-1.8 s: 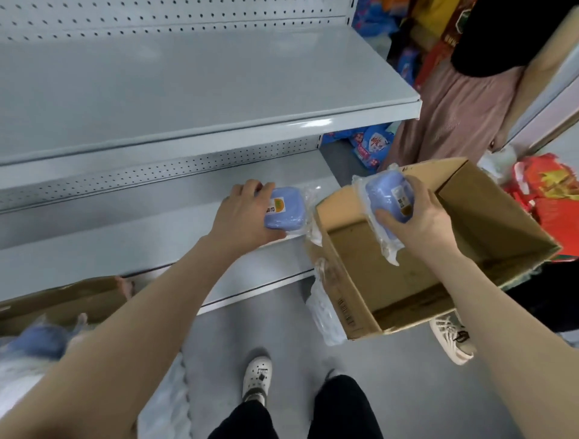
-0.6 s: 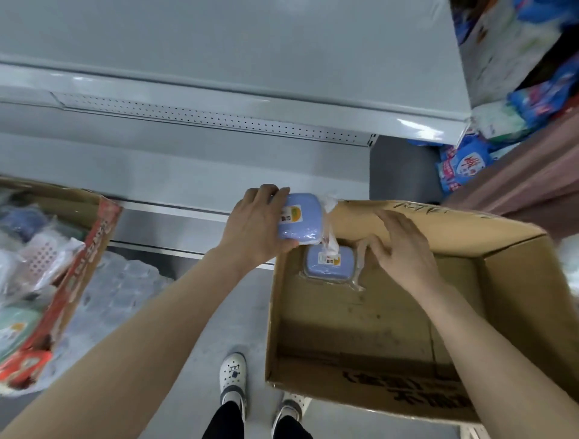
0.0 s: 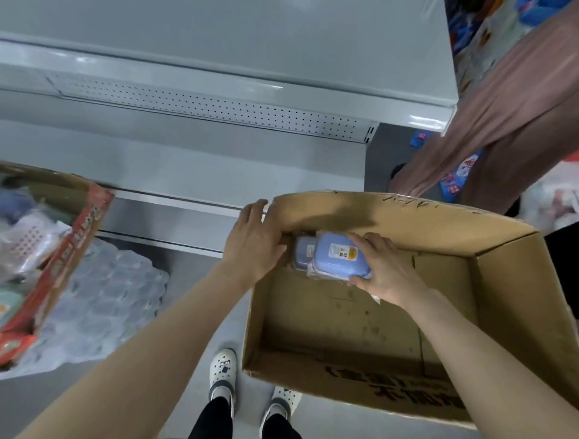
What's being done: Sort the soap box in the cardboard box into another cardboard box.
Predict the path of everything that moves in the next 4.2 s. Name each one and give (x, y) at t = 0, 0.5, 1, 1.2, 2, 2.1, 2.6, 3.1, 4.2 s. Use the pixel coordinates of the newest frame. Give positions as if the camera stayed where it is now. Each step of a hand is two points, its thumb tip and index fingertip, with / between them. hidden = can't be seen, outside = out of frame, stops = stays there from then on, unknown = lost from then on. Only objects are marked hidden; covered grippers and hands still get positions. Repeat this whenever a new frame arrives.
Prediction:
blue soap box in plastic wrap: (342, 256) (316, 250) (320, 245) stops
left hand: (283, 245)/(272, 201) (275, 238)/(266, 201) (213, 235)/(210, 200) (98, 254)/(88, 216) outside outside outside outside outside
right hand: (351, 276)/(349, 231) (326, 269)/(320, 229) (306, 233)/(295, 194) (193, 223)/(175, 177) outside outside outside outside outside

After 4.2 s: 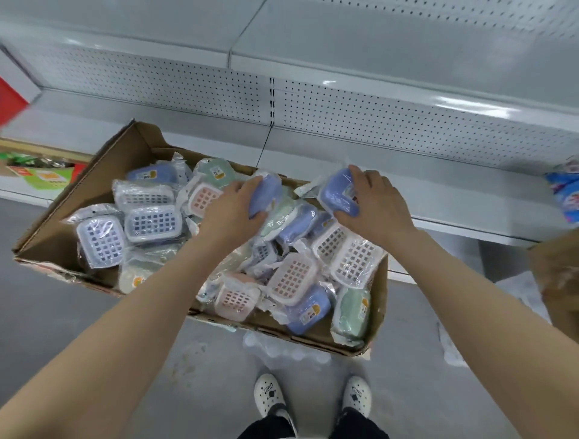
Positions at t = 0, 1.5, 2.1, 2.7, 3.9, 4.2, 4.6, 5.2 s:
blue soap box in plastic wrap: (338, 193) outside outside outside hidden hidden hidden hidden
blue soap box in plastic wrap: (264, 193) outside outside outside outside stops
left hand: (263, 210)/(259, 173) outside outside outside outside (483, 329)/(463, 306) (349, 318)/(335, 290) (301, 230)/(293, 210)
right hand: (339, 210)/(352, 167) outside outside outside outside (526, 286)/(506, 254) (392, 267)/(375, 242) (328, 212)/(325, 202)

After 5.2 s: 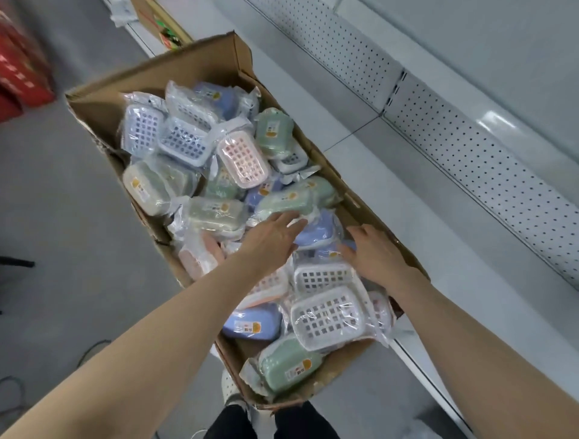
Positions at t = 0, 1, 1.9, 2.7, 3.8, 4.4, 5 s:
blue soap box in plastic wrap: (335, 250) (321, 222) (337, 232) outside outside hidden hidden
blue soap box in plastic wrap: (315, 230) (278, 190) (264, 231) outside outside outside outside
left hand: (294, 242)/(303, 216) (278, 211)/(261, 183) (258, 256)/(250, 205) outside outside outside outside
right hand: (339, 244)/(350, 231) (338, 203)/(337, 202) (330, 252)/(353, 219) outside outside outside outside

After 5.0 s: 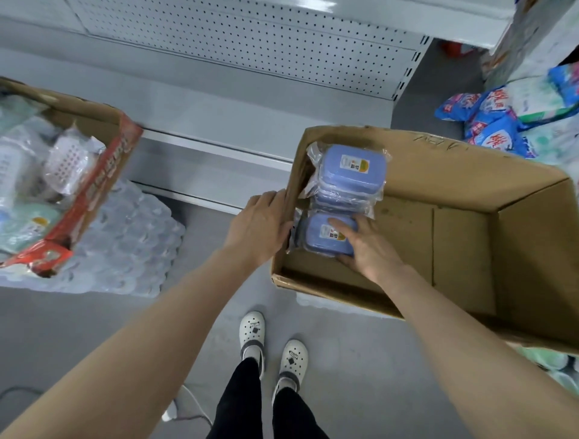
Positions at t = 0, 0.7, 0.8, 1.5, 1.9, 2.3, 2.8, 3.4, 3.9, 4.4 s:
blue soap box in plastic wrap: (13, 138) (13, 138) (13, 138) (13, 138) (13, 138) (8, 138) (27, 149) outside outside outside
left hand: (289, 218)/(285, 191) (246, 215)/(243, 182) (209, 218)/(206, 186) outside outside outside outside outside outside outside
right hand: (337, 257)/(332, 216) (326, 213)/(321, 178) (295, 200)/(287, 162) outside outside outside/(4, 118) (32, 140)/(34, 128) outside outside outside

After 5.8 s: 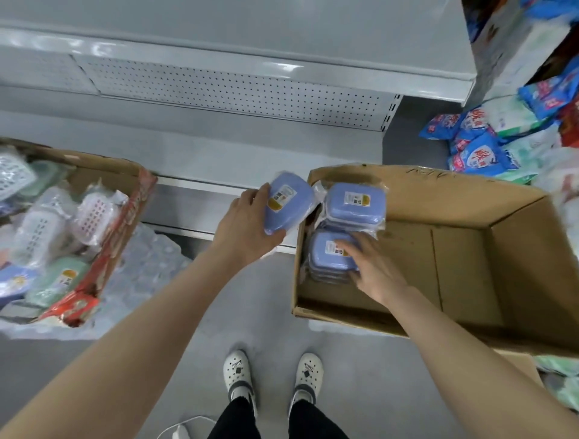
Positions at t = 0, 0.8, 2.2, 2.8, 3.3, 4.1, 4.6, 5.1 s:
blue soap box in plastic wrap: (289, 203) (358, 244) (275, 242) stops
blue soap box in plastic wrap: (14, 281) (14, 281) (14, 281) (14, 281) (27, 270) outside outside outside
soap box with white lattice base: (38, 235) (38, 235) (38, 235) (27, 243) (33, 204) (18, 208) hidden hidden
left hand: (283, 228)/(265, 183) (330, 262)/(335, 205) (55, 290)/(48, 261) outside (13, 281)/(2, 250) outside outside outside
right hand: (349, 273)/(338, 239) (365, 264)/(365, 213) (137, 237)/(124, 210) (51, 251)/(18, 240) (50, 217)/(29, 207) outside outside outside

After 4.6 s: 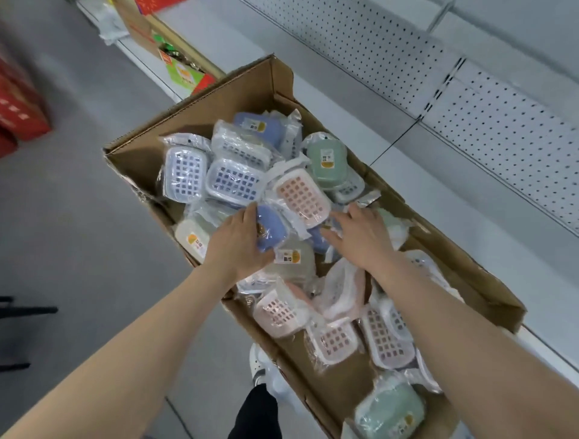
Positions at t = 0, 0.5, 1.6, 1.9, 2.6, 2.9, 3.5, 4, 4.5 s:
blue soap box in plastic wrap: (269, 227) (261, 205) (266, 217) (289, 239) (297, 243) (348, 271) outside outside outside
blue soap box in plastic wrap: (321, 237) (324, 238) (328, 268) (357, 250) (372, 248) (457, 293) outside outside outside
left hand: (275, 247)/(254, 199) (262, 225)/(245, 177) (271, 236)/(253, 188) (285, 258)/(281, 207) (291, 266)/(292, 213) (345, 301)/(347, 232) outside outside outside
right hand: (326, 229)/(337, 219) (317, 206)/(318, 200) (316, 258)/(335, 239) (361, 246)/(391, 217) (359, 270)/(405, 241) (446, 328)/(507, 313) outside outside outside

